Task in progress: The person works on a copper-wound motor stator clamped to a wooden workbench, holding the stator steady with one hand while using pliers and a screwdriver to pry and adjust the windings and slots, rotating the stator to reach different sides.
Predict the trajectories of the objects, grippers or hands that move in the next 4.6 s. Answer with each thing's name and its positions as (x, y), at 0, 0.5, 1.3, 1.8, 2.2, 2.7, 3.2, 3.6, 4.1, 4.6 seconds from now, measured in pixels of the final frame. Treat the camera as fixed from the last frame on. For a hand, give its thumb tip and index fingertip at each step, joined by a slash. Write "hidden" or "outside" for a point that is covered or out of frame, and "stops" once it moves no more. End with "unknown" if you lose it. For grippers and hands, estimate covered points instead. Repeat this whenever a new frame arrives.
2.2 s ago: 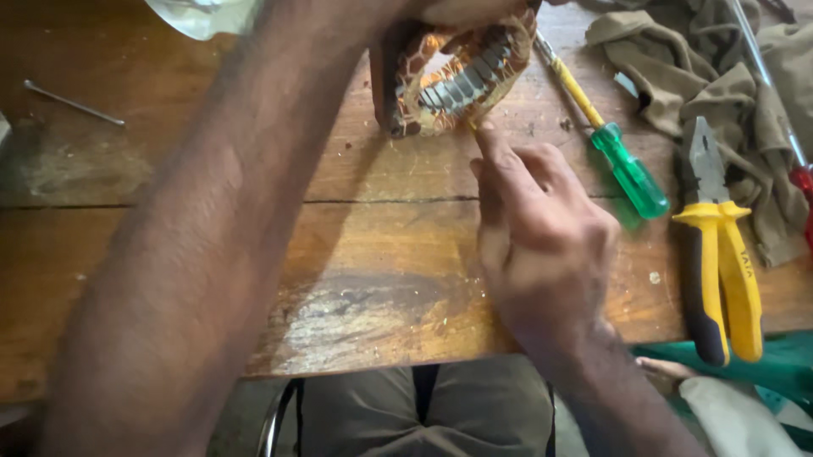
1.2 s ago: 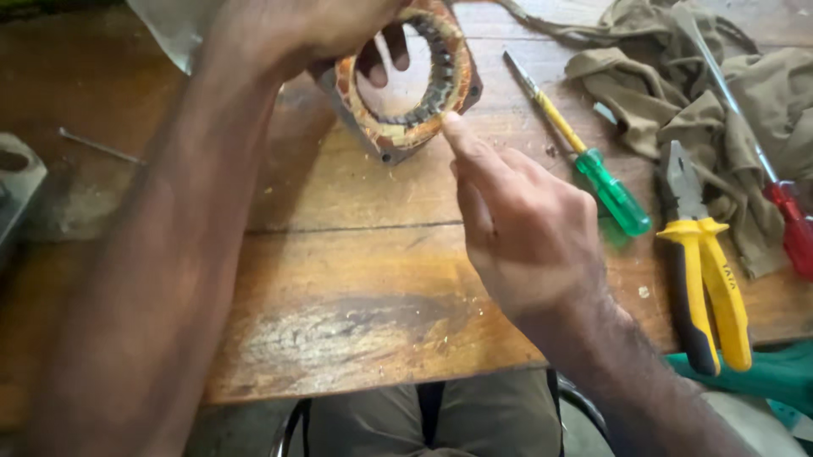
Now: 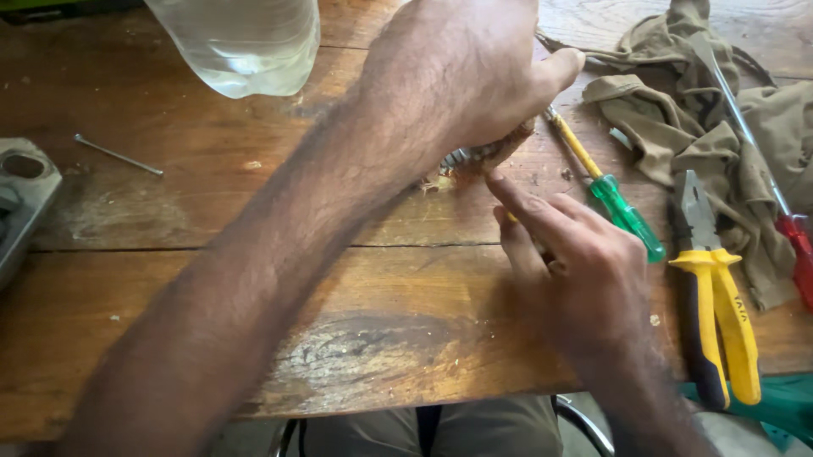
copper-wound motor stator: (470, 155) (472, 153) (456, 130) (458, 137) (456, 128) (436, 106) (451, 140) (471, 126) (474, 107) (470, 93)
small yellow tester screwdriver: (513, 218) (509, 214) (501, 207) (516, 211) (487, 190) (487, 153) (650, 259) (650, 267) (653, 262) (646, 252)
left hand: (564, 57)/(497, 58) (561, 56)/(495, 53) (544, 44)/(492, 77) (554, 52)/(505, 66) (553, 61)/(493, 88) (543, 19)/(484, 60) (563, 90)/(493, 79) (471, 159)/(492, 38) (463, 138)/(486, 42) (458, 116)/(479, 20)
right hand: (502, 221)/(495, 171) (495, 219)/(487, 173) (487, 209)/(489, 162) (516, 191)/(495, 176) (515, 183)/(510, 192) (519, 151)/(503, 161) (621, 265)/(650, 218) (627, 267)/(665, 227) (636, 256)/(666, 223) (630, 252)/(663, 215)

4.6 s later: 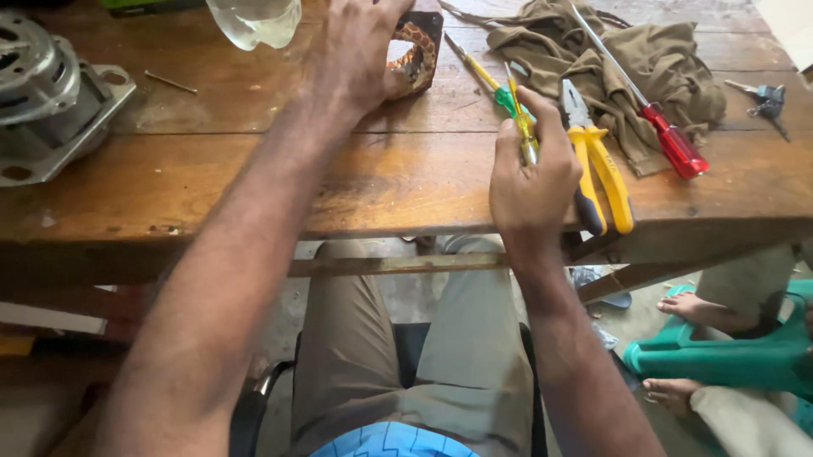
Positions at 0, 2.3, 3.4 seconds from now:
copper-wound motor stator: (410, 55) (400, 61) (394, 57)
left hand: (406, 74)/(407, 1) (381, 70)/(379, 13) (387, 124)/(368, 103)

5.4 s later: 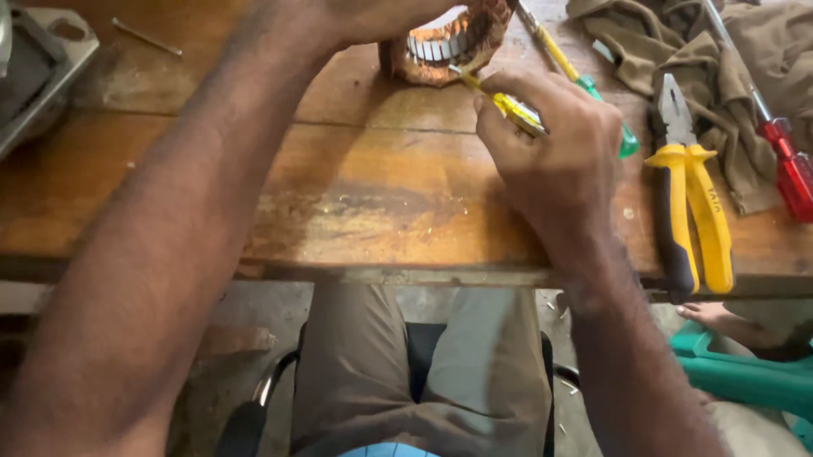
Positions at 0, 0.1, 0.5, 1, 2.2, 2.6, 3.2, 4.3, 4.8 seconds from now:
copper-wound motor stator: hidden hidden (452, 50) (451, 60) (445, 26) (432, 34) (426, 29) (438, 32) (439, 36)
small yellow tester screwdriver: (506, 104) (505, 102) (503, 109) (483, 84) (479, 64) (473, 72) (487, 83) (480, 79) (475, 77)
right hand: (489, 105)/(492, 82) (489, 103)/(492, 82) (486, 107)/(490, 85) (484, 104)/(479, 79) (488, 97)/(481, 56) (476, 89)/(473, 73) (479, 75)/(465, 60) (495, 84)/(468, 103) (481, 81)/(467, 93)

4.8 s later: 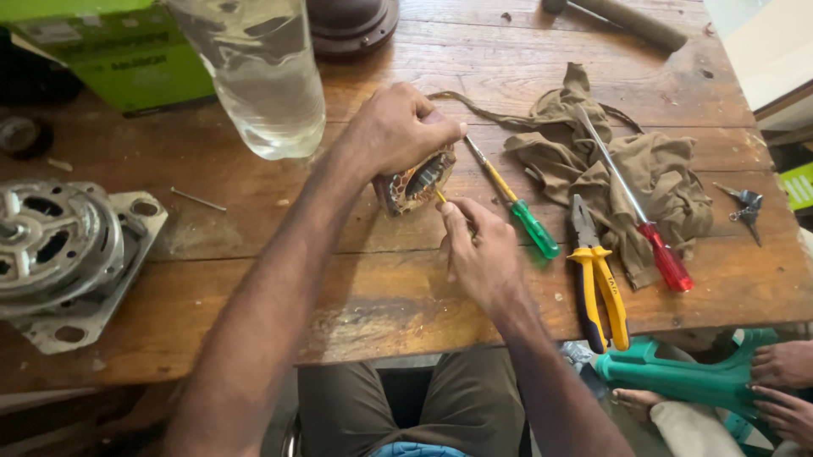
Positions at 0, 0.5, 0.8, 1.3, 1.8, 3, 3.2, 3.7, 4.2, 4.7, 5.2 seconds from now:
copper-wound motor stator: (415, 178) (406, 171) (413, 176) (403, 169) (412, 176) (414, 176) (411, 174) (424, 191) (427, 190) (424, 188) (422, 183)
small yellow tester screwdriver: (443, 201) (442, 196) (441, 196) (437, 192) (439, 194) (453, 203) (453, 203) (541, 246) (477, 234) (485, 228) (488, 217)
left hand: (461, 131)/(444, 149) (447, 125)/(430, 139) (458, 134)/(435, 145) (449, 129)/(428, 142) (454, 136)/(428, 150) (457, 130)/(439, 140) (456, 127)/(433, 140) (473, 172)/(454, 170) (473, 163)/(450, 154) (471, 153)/(443, 148) (467, 149)/(452, 154)
right hand: (448, 209)/(438, 208) (453, 203)/(433, 206) (450, 202)/(433, 207) (451, 200)/(431, 204) (449, 197)/(429, 205) (440, 191)/(431, 202) (436, 185)/(435, 194) (523, 251)/(534, 231) (458, 228)/(462, 208) (465, 216)/(471, 203) (464, 214)/(463, 200)

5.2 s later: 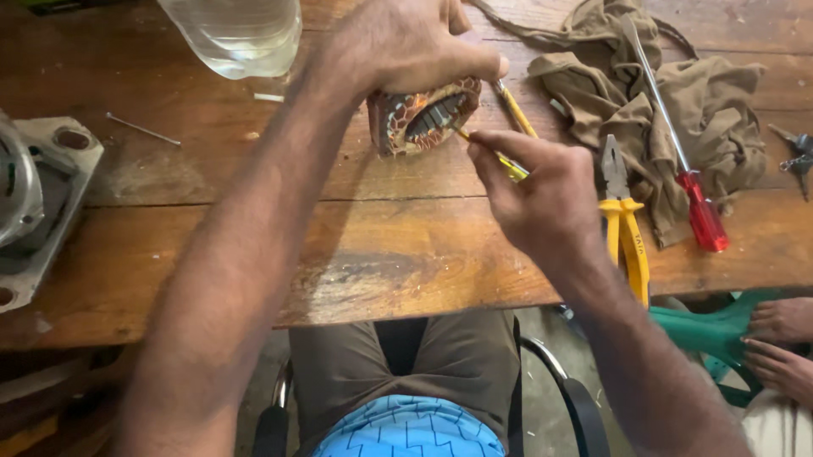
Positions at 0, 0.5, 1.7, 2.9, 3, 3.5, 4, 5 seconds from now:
copper-wound motor stator: (424, 114) (424, 114) (424, 114) (414, 98) (412, 97) (418, 104) (418, 110) (407, 98)
small yellow tester screwdriver: (503, 159) (498, 150) (504, 152) (467, 123) (465, 122) (466, 122) (478, 143) (465, 132)
left hand: (483, 69)/(463, 76) (487, 67)/(453, 74) (483, 68)/(456, 82) (472, 30)/(446, 55) (469, 31)/(446, 57) (473, 39)/(434, 73) (476, 57)/(437, 74) (468, 41)/(444, 59)
right hand: (475, 154)/(474, 137) (473, 154)/(467, 138) (486, 154)/(477, 137) (478, 126)/(463, 152) (478, 126)/(464, 148) (475, 129)/(467, 150) (474, 148)/(473, 145) (466, 134)/(462, 136)

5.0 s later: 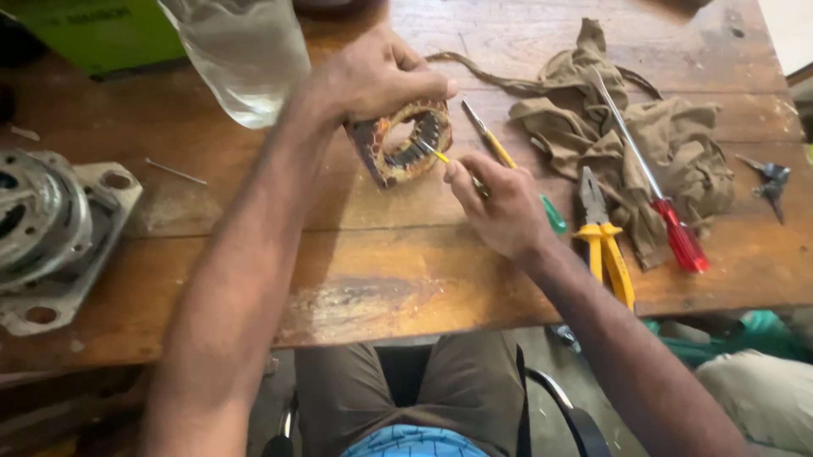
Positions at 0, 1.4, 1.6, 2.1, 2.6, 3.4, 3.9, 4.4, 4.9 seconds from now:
copper-wound motor stator: (401, 140) (415, 150) (418, 155) (421, 156) (413, 158) (408, 160) (405, 165) stops
small yellow tester screwdriver: (455, 168) hidden (457, 178) (453, 174) (445, 182) (443, 162) stops
left hand: (452, 92)/(433, 106) (465, 102)/(441, 110) (467, 103)/(433, 107) (472, 108)/(441, 109) (473, 109)/(438, 124) (469, 104)/(435, 120) (468, 104)/(430, 115) (475, 110)/(438, 119) (473, 110)/(441, 125)
right hand: (455, 169)/(453, 171) (446, 152)/(441, 170) (454, 158)/(440, 178) (451, 169)/(432, 185) (435, 178)/(448, 142) (430, 149)/(437, 138) (434, 154)/(440, 147) (430, 153)/(440, 153) (433, 151)/(437, 153)

